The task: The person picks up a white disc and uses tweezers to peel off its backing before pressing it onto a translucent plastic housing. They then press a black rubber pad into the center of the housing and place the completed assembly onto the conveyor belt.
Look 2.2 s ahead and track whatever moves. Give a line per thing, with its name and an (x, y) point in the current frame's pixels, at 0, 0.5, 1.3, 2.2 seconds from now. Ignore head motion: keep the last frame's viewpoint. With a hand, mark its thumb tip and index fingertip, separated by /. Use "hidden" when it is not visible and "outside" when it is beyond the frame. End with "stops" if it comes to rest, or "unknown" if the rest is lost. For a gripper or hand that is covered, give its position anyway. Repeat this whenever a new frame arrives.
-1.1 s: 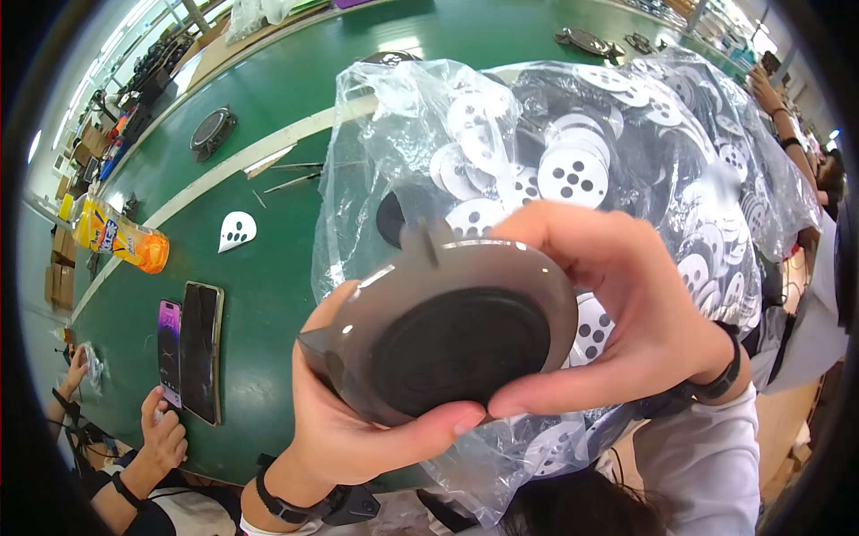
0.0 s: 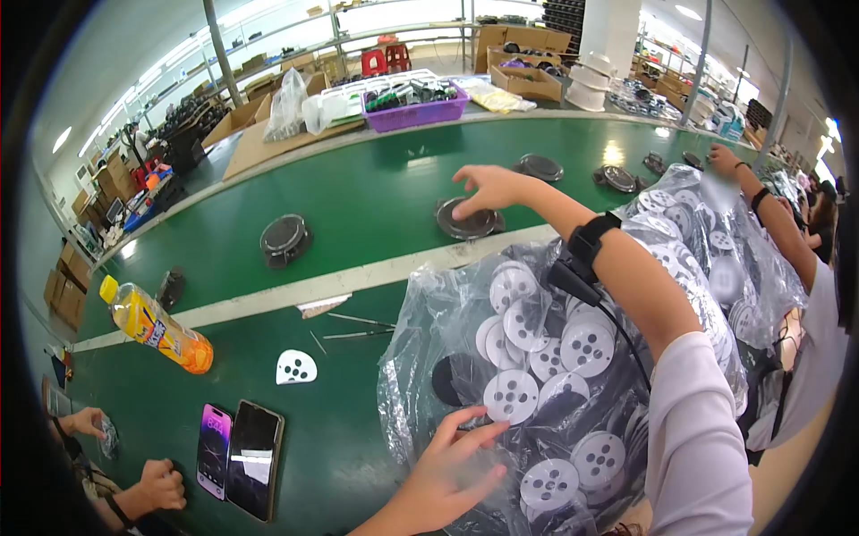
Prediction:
translucent plastic housing with black pad: (467, 218) (415, 245) stops
translucent plastic housing: hidden (476, 217) (429, 206) (307, 426)
left hand: (500, 467)/(506, 433) (501, 468)/(508, 430) (505, 469)/(515, 433) (501, 473)/(501, 452)
right hand: (461, 220)/(464, 186) (473, 239)/(466, 205) (428, 228)/(429, 189) (312, 434)/(313, 394)

